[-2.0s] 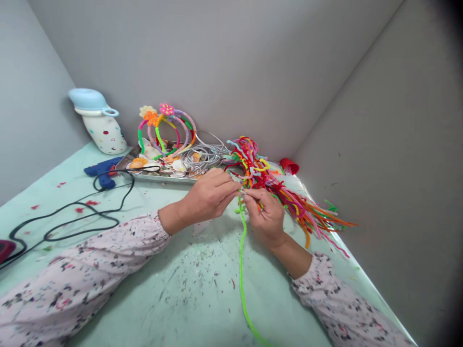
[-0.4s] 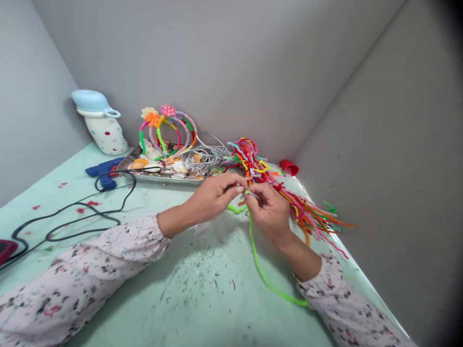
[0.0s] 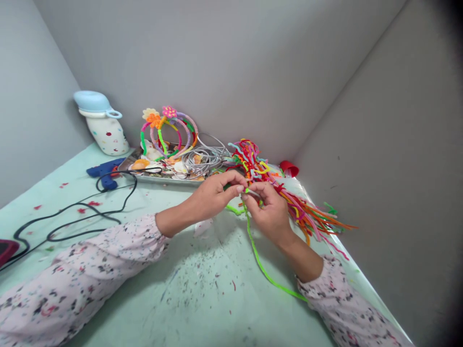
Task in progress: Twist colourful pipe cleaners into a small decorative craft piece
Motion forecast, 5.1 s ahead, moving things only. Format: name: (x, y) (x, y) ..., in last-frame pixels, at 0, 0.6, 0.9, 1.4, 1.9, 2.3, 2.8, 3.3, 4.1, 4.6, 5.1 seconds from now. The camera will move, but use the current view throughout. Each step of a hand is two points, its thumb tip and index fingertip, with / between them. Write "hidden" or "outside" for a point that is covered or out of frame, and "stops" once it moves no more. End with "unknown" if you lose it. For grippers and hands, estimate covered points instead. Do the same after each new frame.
long neon green pipe cleaner: (256, 254) (254, 251) (255, 211) (254, 211) (253, 215) (249, 186) (276, 176) (296, 158) (269, 180) (277, 174) (285, 175)
headband partly wrapped in green and red: (242, 190) (242, 190) (241, 192) (239, 190) (238, 193) (240, 200) stops
left hand: (243, 188)/(247, 190) (242, 188)/(241, 191) (242, 190)/(240, 192) (242, 189)/(239, 193) (239, 192)/(239, 198) (242, 198)/(241, 205) (245, 199)/(244, 205) (243, 196)/(242, 201) (242, 196)/(246, 201) (247, 197)/(248, 203) (245, 196)/(244, 204)
right hand: (246, 196)/(249, 192) (249, 190)/(241, 195) (248, 191)/(241, 195) (247, 191)/(240, 193) (248, 193)/(237, 189) (260, 186)/(249, 179) (272, 188)/(300, 156) (282, 184)/(315, 150) (246, 193)/(247, 197) stops

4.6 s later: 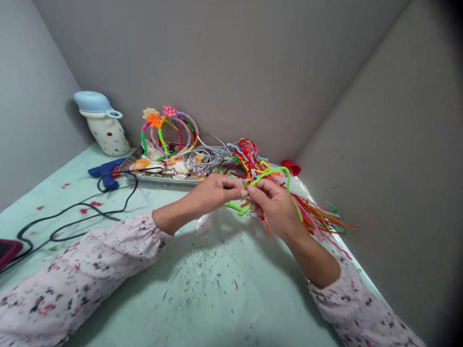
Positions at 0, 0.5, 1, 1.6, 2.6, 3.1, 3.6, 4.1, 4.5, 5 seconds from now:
long neon green pipe cleaner: (279, 170) (287, 171) (277, 174) (279, 176) (280, 213) (278, 216) (275, 226) (273, 238) (274, 237) (282, 226)
left hand: (248, 194)/(249, 200) (246, 193)/(245, 201) (244, 193)/(246, 196) (243, 194)/(241, 201) (241, 194)/(241, 201) (240, 192)/(239, 199) (241, 189)/(240, 196) (241, 189)/(241, 194) (239, 190)/(240, 194) (243, 193)/(244, 198)
right hand: (249, 187)/(251, 196) (249, 187)/(251, 197) (249, 193)/(249, 195) (245, 196)/(247, 199) (248, 198)/(244, 199) (249, 197)/(241, 195) (250, 197)/(242, 193) (248, 199)/(241, 192) (248, 200)/(240, 196) (249, 194)/(250, 197)

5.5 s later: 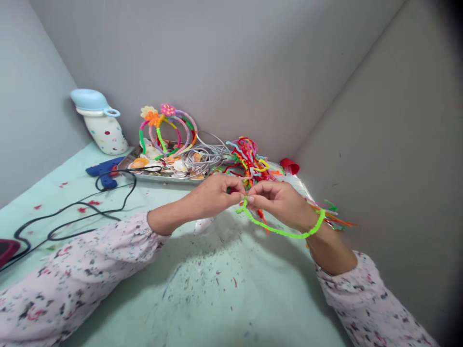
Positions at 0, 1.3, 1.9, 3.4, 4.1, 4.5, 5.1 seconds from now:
long neon green pipe cleaner: (284, 233) (280, 244) (283, 240) (291, 233) (300, 289) (309, 260) (313, 266)
headband partly wrapped in green and red: (241, 197) (240, 191) (240, 191) (242, 178) (244, 186) stops
left hand: (242, 196)/(243, 203) (238, 191)/(241, 196) (240, 190)/(242, 195) (246, 179)/(243, 179) (249, 185)/(247, 185) stops
right hand: (248, 199)/(248, 202) (250, 195)/(249, 197) (252, 193)/(249, 194) (259, 185)/(256, 172) (256, 188)/(251, 190) (255, 187)/(252, 193) (256, 192)/(255, 200)

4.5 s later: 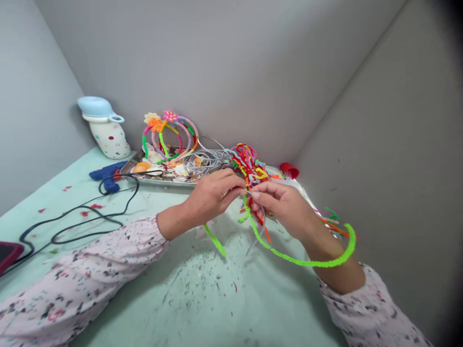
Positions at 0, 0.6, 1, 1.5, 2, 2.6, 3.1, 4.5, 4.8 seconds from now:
long neon green pipe cleaner: (304, 263) (308, 269) (292, 273) (275, 276) (256, 237) (252, 191) (260, 186) stops
headband partly wrapped in green and red: (242, 191) (243, 193) (243, 193) (239, 195) (239, 198) (243, 204) (243, 204) (242, 202) (242, 201)
left hand: (244, 190)/(245, 190) (246, 193)/(246, 193) (242, 191)/(245, 193) (244, 196)/(239, 200) (241, 199)/(241, 208) (247, 204)/(245, 214) (246, 207)/(245, 216) (246, 205)/(245, 210) (246, 202)/(246, 206)
right hand: (253, 194)/(251, 199) (255, 199)/(253, 206) (254, 199)/(245, 206) (248, 204)/(239, 207) (250, 203)/(240, 206) (256, 190)/(248, 193) (250, 193)/(249, 200) (251, 188)/(254, 200) (251, 189)/(253, 198)

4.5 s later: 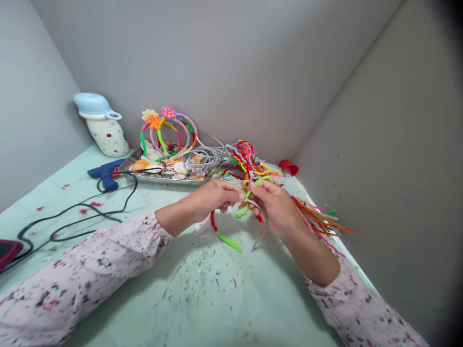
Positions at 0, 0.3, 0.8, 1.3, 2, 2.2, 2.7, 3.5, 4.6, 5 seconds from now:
long neon green pipe cleaner: (261, 179) (261, 179) (260, 179) (260, 183) (259, 182) (259, 182) (257, 184) (268, 220) (267, 238) (268, 241)
headband partly wrapped in green and red: (241, 197) (240, 195) (238, 195) (237, 195) (235, 196) (235, 195) (234, 194) (230, 198) stops
left hand: (245, 199)/(244, 204) (245, 196)/(245, 200) (243, 196)/(245, 195) (242, 196)/(244, 195) (238, 197)/(241, 195) (236, 198)/(240, 196) (235, 196)/(237, 198) (231, 199)/(232, 202) stops
right hand: (249, 182)/(253, 194) (250, 183)/(252, 193) (247, 192)/(245, 192) (245, 194)/(243, 194) (243, 197)/(242, 194) (243, 197)/(243, 195) (245, 199)/(238, 197) (245, 203)/(238, 207) stops

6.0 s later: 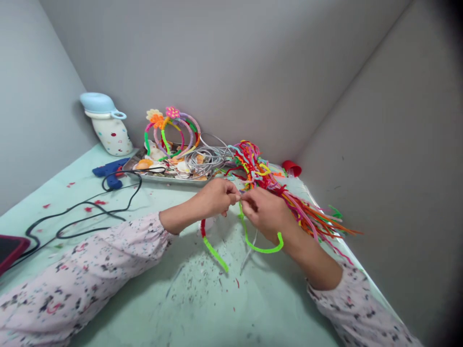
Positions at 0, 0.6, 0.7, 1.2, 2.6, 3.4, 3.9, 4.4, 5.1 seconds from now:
long neon green pipe cleaner: (259, 250) (274, 241) (275, 243) (274, 229) (246, 229) (262, 224) (256, 226) (253, 222) (248, 192)
left hand: (238, 198)/(238, 203) (243, 191)/(244, 191) (244, 191)/(244, 191) (243, 195)/(242, 197) (243, 195)/(242, 194) (243, 200)/(244, 203) (243, 201)/(245, 200) (240, 199)/(240, 199) (237, 197)/(237, 198)
right hand: (246, 200)/(244, 203) (247, 198)/(245, 190) (247, 196)/(245, 192) (251, 200)/(246, 198) (255, 193)/(259, 205) (248, 198)/(249, 206) (248, 200)/(247, 206) (247, 201)/(246, 204) (245, 202)/(242, 201)

